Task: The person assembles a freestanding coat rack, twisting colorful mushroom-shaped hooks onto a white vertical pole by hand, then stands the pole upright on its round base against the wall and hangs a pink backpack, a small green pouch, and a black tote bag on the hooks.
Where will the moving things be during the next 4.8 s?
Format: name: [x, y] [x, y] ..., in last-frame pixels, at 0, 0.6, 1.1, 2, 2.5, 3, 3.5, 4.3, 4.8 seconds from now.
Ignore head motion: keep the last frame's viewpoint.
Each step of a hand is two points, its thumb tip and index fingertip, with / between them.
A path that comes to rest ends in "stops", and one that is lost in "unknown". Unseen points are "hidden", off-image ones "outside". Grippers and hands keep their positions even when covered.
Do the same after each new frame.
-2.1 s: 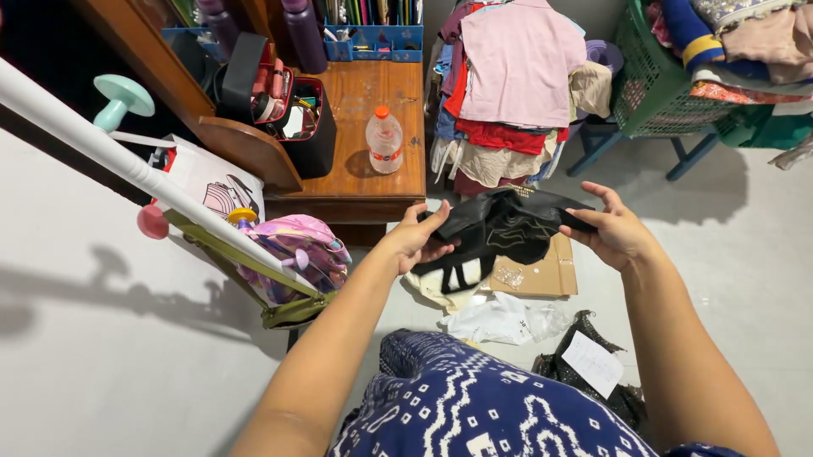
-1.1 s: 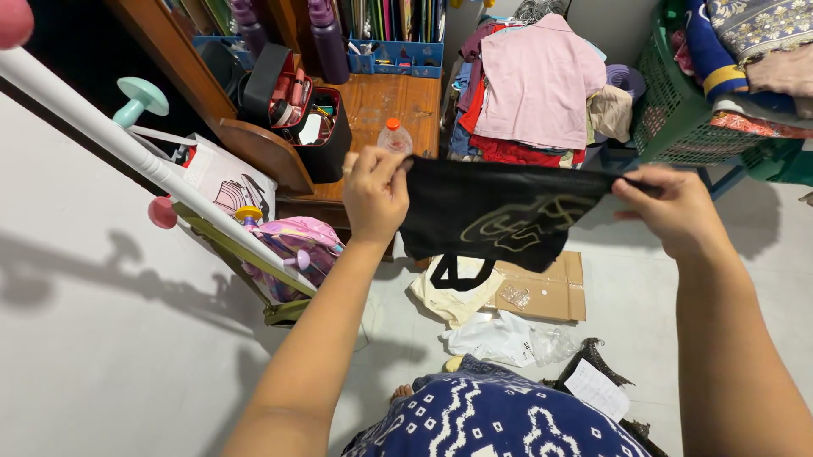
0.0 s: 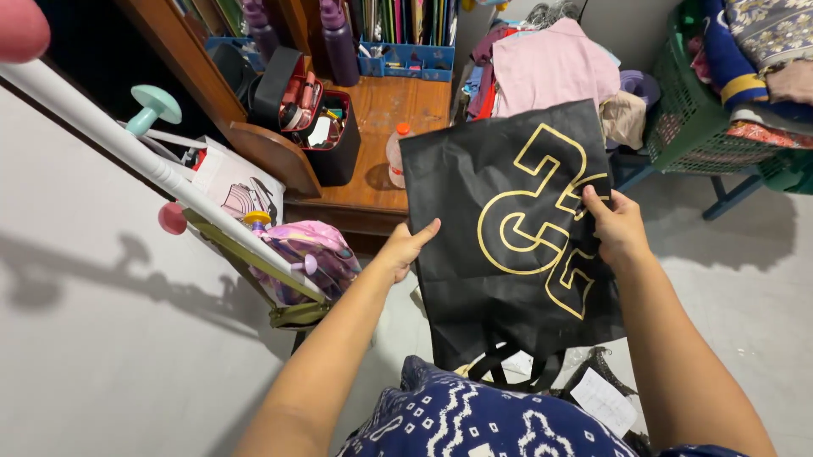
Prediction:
black tote bag with gold lettering: [511, 231] [494, 254] [498, 210] [472, 236] [402, 234] [413, 257] [419, 239] [339, 205] [258, 94]
left hand: [439, 224]/[441, 222] [420, 209]/[413, 187] [407, 192]/[389, 182] [402, 215]/[405, 203] [326, 211]/[327, 209] [351, 230]/[351, 234] [390, 274]/[393, 203] [277, 226]/[315, 201] [245, 103]/[239, 101]
right hand: [585, 189]/[580, 194] [584, 201]/[576, 187] [589, 196]/[598, 184] [542, 253]/[533, 239] [622, 192]/[606, 175] [448, 278]/[434, 258] [418, 230]/[407, 216] [361, 205]/[336, 191] [285, 87]/[279, 104]

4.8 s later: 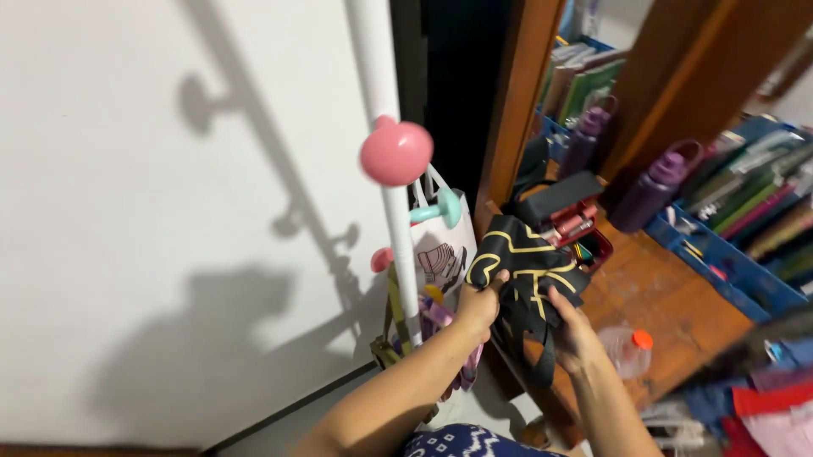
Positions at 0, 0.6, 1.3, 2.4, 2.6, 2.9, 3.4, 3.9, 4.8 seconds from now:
black tote bag with gold lettering: [523, 269] [516, 193] [520, 226] [469, 175] [484, 205] [485, 240] [505, 254] [479, 260] hidden
white tote bag with shoe print: [441, 251] [441, 253] [447, 232] [482, 263] [492, 267] [480, 268] [484, 253] [490, 244] [478, 235]
left hand: [507, 269]/[503, 259] [428, 196]/[409, 199] [427, 140]/[422, 132] [499, 298]/[483, 270] [491, 293]/[490, 280] [483, 300]/[484, 299] [484, 298]/[484, 286] [485, 291]/[487, 280] [472, 279]/[473, 262]
right hand: [553, 287]/[533, 287] [538, 194]/[537, 180] [540, 227]/[533, 218] [487, 167]/[477, 154] [501, 189]/[488, 179] [513, 215]/[486, 215] [530, 257]/[508, 251] [493, 255]/[464, 257] [469, 272]/[455, 278]

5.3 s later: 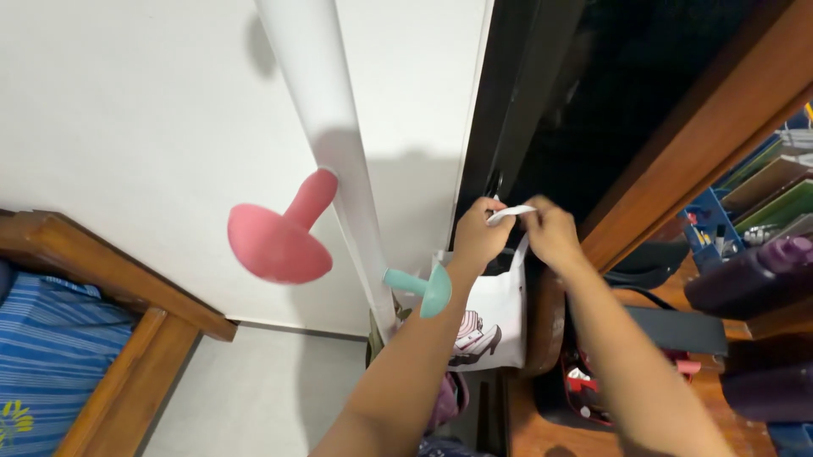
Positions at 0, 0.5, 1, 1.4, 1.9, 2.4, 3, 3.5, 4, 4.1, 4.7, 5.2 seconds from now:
white tote bag with shoe print: [489, 317] [493, 298] [490, 300] [487, 281] [485, 290] [447, 313] stops
left hand: [510, 217]/[504, 211] [496, 173]/[487, 179] [485, 209]/[483, 199] [494, 316]/[484, 281] [425, 385]/[423, 373] [389, 324]/[394, 294] [349, 197]/[400, 189] [354, 173]/[408, 165] [339, 168]/[399, 160] [333, 166]/[398, 158] [274, 144]/[358, 135] [238, 146]/[321, 129]
right hand: [523, 213]/[522, 213] [511, 162]/[521, 172] [509, 163]/[511, 178] [484, 302]/[506, 263] [494, 297]/[531, 260] [440, 339]/[450, 329] [544, 401]/[520, 352] [555, 436]/[537, 375] outside/[548, 380] outside/[557, 391] outside unknown

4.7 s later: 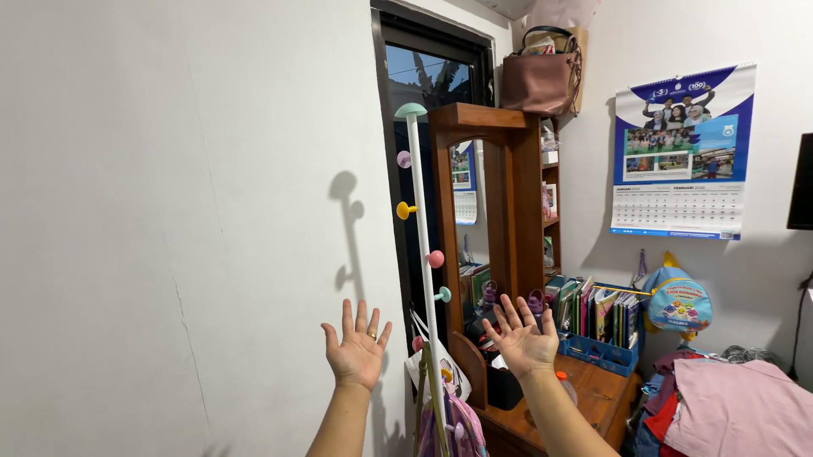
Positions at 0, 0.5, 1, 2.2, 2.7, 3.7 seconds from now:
left hand: [319, 323]/[347, 299] [315, 323]/[344, 294] [300, 344]/[321, 322] [320, 323]/[336, 297] [319, 351]/[344, 318] [321, 418]/[343, 394]
right hand: [548, 309]/[517, 297] [615, 264]/[558, 225] [666, 199]/[664, 165] [608, 274]/[573, 213] [590, 291]/[541, 238] [528, 381]/[498, 372]

